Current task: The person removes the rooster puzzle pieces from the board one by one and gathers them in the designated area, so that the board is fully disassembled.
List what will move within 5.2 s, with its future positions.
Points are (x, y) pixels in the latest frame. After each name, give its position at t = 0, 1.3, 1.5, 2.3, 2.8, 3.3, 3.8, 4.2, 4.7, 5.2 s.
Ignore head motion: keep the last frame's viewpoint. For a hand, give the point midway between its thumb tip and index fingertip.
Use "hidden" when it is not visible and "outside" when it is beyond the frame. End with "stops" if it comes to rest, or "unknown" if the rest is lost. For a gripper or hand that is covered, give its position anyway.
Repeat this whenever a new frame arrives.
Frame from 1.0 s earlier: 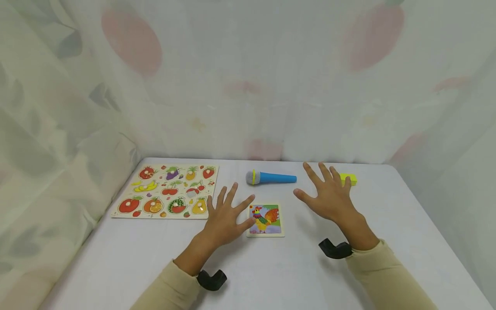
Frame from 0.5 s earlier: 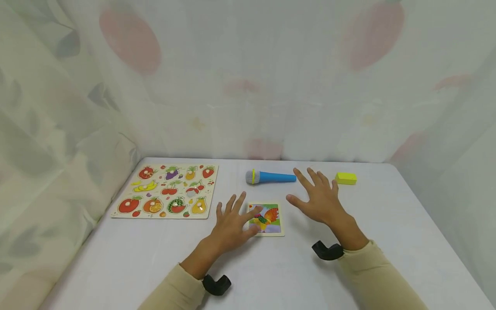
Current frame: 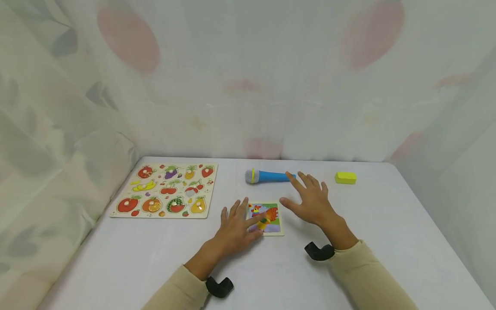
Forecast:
right hand: (279, 187) (255, 197) (251, 201) (248, 211) (248, 212) (247, 211) (246, 210) (247, 209) (246, 207) (249, 203)

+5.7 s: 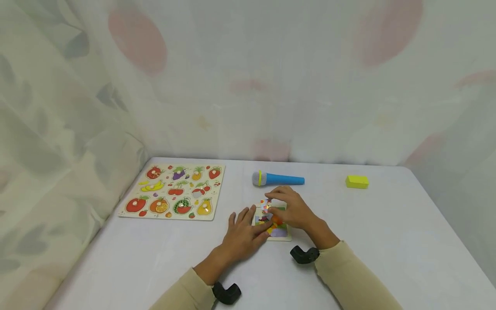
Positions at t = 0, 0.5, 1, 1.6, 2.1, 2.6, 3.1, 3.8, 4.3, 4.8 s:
rooster head jigsaw piece: (267, 205) (280, 201) (296, 200) (314, 202) (327, 203) (328, 207) (327, 210) stops
right hand: (261, 204) (275, 201) (292, 201) (311, 202) (324, 204) (326, 207) (325, 209) (324, 208) (324, 198) (320, 191)

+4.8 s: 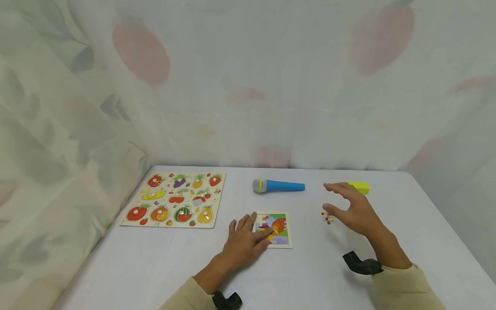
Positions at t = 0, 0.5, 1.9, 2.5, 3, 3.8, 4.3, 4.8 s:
right hand: (320, 197) (303, 195) (269, 202) (265, 210) (263, 217) stops

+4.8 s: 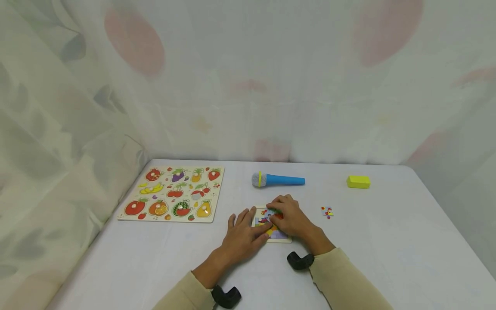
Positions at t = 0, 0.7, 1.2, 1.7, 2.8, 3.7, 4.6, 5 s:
light blue jigsaw piece: (270, 212) (278, 206) (290, 206) (307, 205) (339, 205) (345, 211) stops
right hand: (262, 213) (272, 208) (285, 207) (302, 207) (336, 206) (343, 211) (346, 211) (348, 200)

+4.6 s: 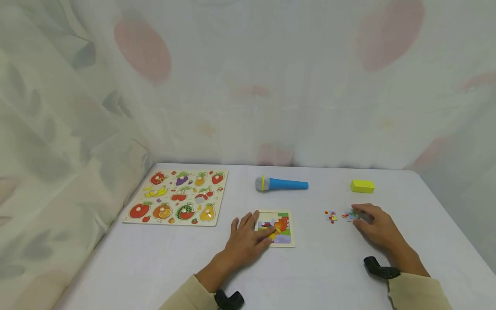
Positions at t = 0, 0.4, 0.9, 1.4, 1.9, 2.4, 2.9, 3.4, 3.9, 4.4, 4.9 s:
right hand: (349, 215) (352, 204) (342, 194) (323, 193) (302, 195) (289, 200) (281, 207) (279, 213) (275, 219) stops

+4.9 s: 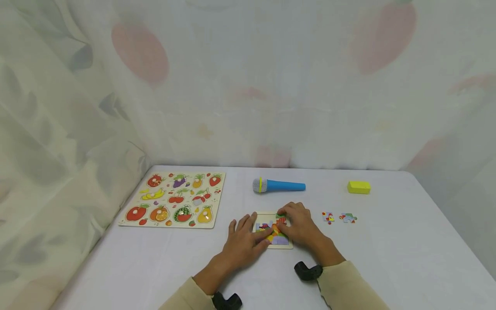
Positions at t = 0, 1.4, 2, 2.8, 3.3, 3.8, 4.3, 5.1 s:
green and orange jigsaw piece: (281, 220) (280, 217) (288, 211) (311, 209) (326, 209) (342, 208) (362, 210) (370, 216)
right hand: (272, 221) (275, 215) (283, 212) (308, 211) (325, 211) (342, 210) (360, 211) (368, 215)

